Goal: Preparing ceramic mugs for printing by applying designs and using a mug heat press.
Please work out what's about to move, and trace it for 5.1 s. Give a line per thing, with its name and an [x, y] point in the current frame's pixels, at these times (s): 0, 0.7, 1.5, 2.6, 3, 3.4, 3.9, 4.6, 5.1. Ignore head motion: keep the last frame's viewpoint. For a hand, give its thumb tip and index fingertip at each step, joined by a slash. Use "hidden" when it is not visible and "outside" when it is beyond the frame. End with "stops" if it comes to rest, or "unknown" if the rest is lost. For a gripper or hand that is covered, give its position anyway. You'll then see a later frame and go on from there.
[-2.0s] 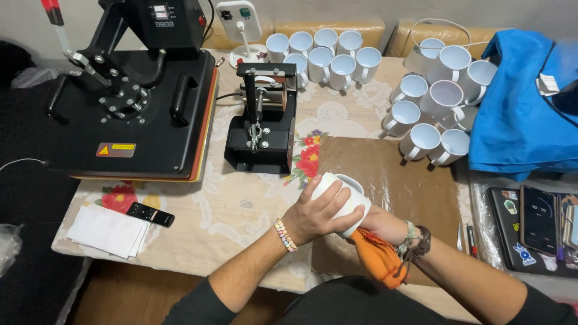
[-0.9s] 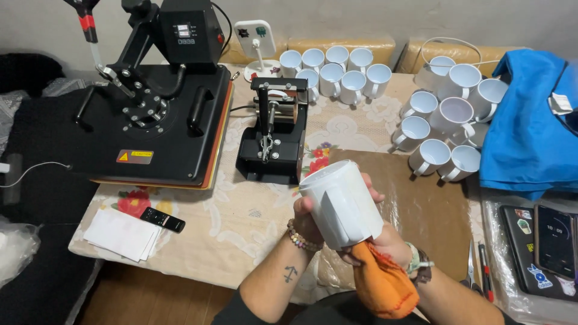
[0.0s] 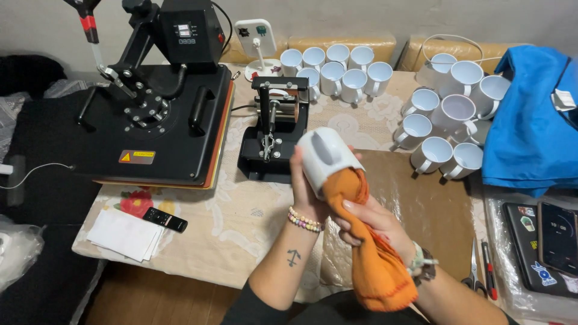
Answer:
white mug wrapped in transfer paper: [327, 161] [309, 159] [336, 179] [333, 181] [332, 183] [336, 180] [332, 176] [357, 226] [371, 205]
orange cloth: [370, 248] [441, 244] [415, 249] stops
left hand: [300, 146]/[341, 146] [282, 146]/[324, 144] [327, 167]/[311, 167] [305, 163]/[325, 159] [305, 170]/[321, 166] [308, 166]/[330, 163] [321, 181]/[307, 160] [362, 268]/[367, 268] [312, 214]/[286, 185]
right hand: [343, 206]/[334, 188] [439, 217]/[427, 203] [360, 195]/[351, 195] [383, 207]/[387, 191] [380, 193]/[376, 191] [362, 221]/[362, 194] [385, 228]/[368, 201] [404, 208]/[397, 211] [415, 236]/[404, 232]

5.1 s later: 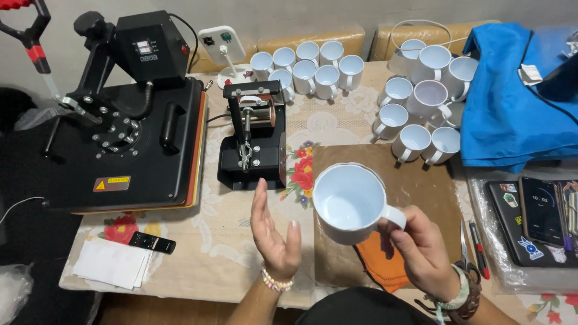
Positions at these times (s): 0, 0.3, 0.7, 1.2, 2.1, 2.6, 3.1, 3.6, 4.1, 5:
white mug wrapped in transfer paper: [350, 204] [336, 229] [343, 239] [327, 202] [337, 211] [331, 211] [331, 211] [331, 211] [338, 210] [328, 226]
orange cloth: [381, 261] [381, 261] [381, 261] [376, 233] [424, 232] [385, 234] [344, 233] [410, 222] [413, 247] [398, 243]
left hand: [292, 221]/[261, 195] [358, 277]/[299, 203] [361, 279]/[321, 210] [343, 217]/[312, 181] [351, 228]/[327, 192] [370, 236]/[364, 219] [338, 227]/[326, 246] [338, 225]/[307, 174] [344, 232]/[330, 195] [339, 238]/[313, 202]
right hand: [396, 232]/[385, 228] [395, 258]/[373, 251] [397, 246]/[382, 244] [353, 253]/[364, 221] [411, 220]/[405, 209] [395, 222]/[380, 212] [351, 252]/[343, 207] [412, 195]/[403, 199] [402, 229]/[402, 226] [381, 245]/[371, 229]

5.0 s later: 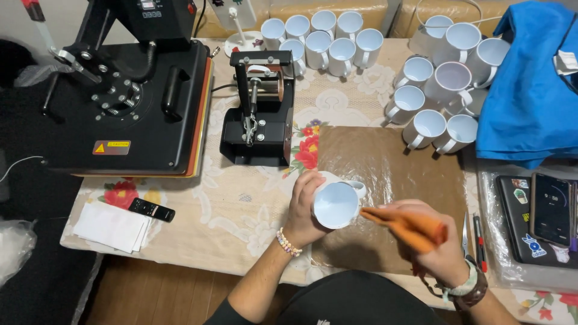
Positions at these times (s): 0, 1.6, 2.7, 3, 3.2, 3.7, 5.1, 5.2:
white mug wrapped in transfer paper: [336, 205] [350, 216] [318, 195] [332, 188] [342, 189] [338, 179] [331, 222] [331, 228]
orange cloth: [411, 227] [413, 204] [389, 184] [398, 198] stops
left hand: [346, 217]/[323, 179] [347, 241]/[363, 197] [330, 205]/[303, 171] [331, 202]/[334, 179] [340, 194]/[356, 183] [332, 190]/[334, 159] [335, 255]/[341, 185] [334, 260]/[342, 190]
right hand: [391, 227]/[382, 210] [416, 200]/[424, 204] [383, 209]/[376, 184] [342, 213]/[336, 209] [336, 202]/[334, 208] [341, 187]/[339, 177] [382, 214]/[370, 224] [383, 216]/[369, 222]

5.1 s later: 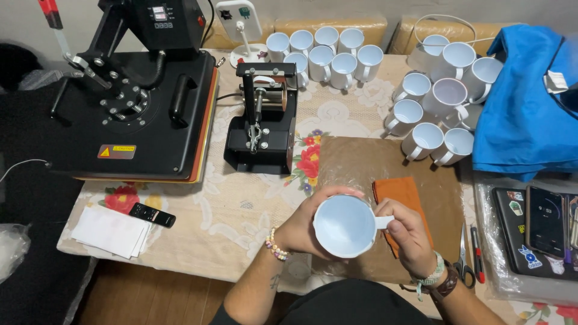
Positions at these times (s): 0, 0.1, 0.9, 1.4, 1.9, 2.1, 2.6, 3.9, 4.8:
white mug wrapped in transfer paper: [345, 226] [346, 231] [338, 189] [334, 182] [336, 193] stops
orange cloth: [401, 202] [401, 202] [401, 202] [401, 202] [454, 210] [450, 214] [570, 254] outside [313, 242]
left hand: [346, 261]/[352, 191] [345, 265]/[353, 196] [319, 217]/[289, 180] [321, 245]/[304, 221] [372, 259]/[358, 234] [386, 260]/[376, 239] [417, 256]/[396, 216] [401, 241]/[405, 253] [326, 244]/[338, 222]
right hand: [392, 221]/[379, 231] [393, 223]/[378, 229] [357, 200]/[353, 215] [340, 201]/[331, 205] [396, 207]/[406, 192] [403, 199]/[425, 183] [425, 240]/[417, 231] [471, 233]/[466, 229] [369, 237]/[331, 228]

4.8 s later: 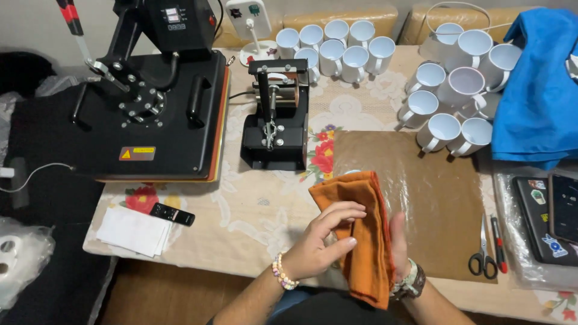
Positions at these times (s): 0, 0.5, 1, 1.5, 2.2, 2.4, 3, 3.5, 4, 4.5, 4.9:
orange cloth: [359, 233] [317, 214] [371, 196] [321, 81] [282, 88] [284, 94] [322, 99] [378, 135] [410, 162] [430, 228] [436, 204]
white ceramic mug: [280, 87] [280, 87] [280, 87] [280, 87] hidden hidden hidden [357, 119] [394, 150] [434, 192] [474, 176]
small brown protective sheet: hidden hidden hidden hidden hidden hidden [310, 105] [345, 127] [387, 129] stops
black-handled mug press lever: [264, 95] [264, 95] [264, 95] [267, 89] [251, 173] [263, 188] [269, 183] stops
left hand: [355, 237]/[366, 216] [314, 214]/[308, 174] [352, 182]/[333, 142] [283, 89]/[267, 80] [273, 176]/[263, 184] [279, 192]/[271, 200] [278, 190]/[280, 196] [278, 194]/[280, 197] [276, 198]/[279, 197] stops
right hand: [393, 230]/[353, 222] [365, 240]/[347, 231] [388, 186]/[376, 183] [315, 65]/[313, 70] [271, 88]/[274, 78] [271, 86]/[279, 85] [315, 89]/[322, 88] [374, 123]/[379, 114] [419, 149]/[418, 141] [454, 215]/[456, 210] [467, 202]/[479, 200]

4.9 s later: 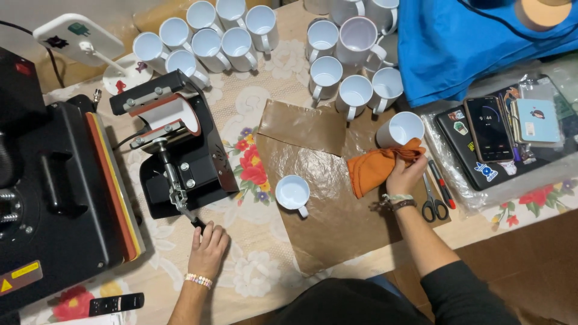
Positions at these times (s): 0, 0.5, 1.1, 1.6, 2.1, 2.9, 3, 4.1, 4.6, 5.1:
white mug wrapped in transfer paper: [293, 194] [293, 194] [293, 194] [297, 188] [343, 187] [305, 195] [305, 194] [288, 210] [276, 215] [275, 211]
orange cloth: [379, 167] [381, 162] [386, 189] stops
small brown protective sheet: [303, 128] [303, 128] [303, 128] [303, 128] [302, 126] [278, 195] [279, 194] [285, 236] [275, 247] [273, 244]
left hand: [220, 238]/[224, 233] [219, 239]/[224, 233] [256, 227]/[254, 226] [272, 173]/[271, 169] [275, 124]/[263, 120] [288, 207]/[283, 209] [295, 205]/[291, 207] [299, 235]/[283, 189] [298, 240]/[271, 187] [296, 234]/[267, 188]
right hand: [405, 158]/[415, 152] [402, 150]/[421, 142] [334, 210]/[338, 193] [309, 212]/[312, 210] [357, 193]/[355, 203] [313, 185]/[316, 196] [310, 185]/[314, 196] [302, 226]/[322, 223] [297, 226]/[308, 211] [297, 219]/[304, 200]

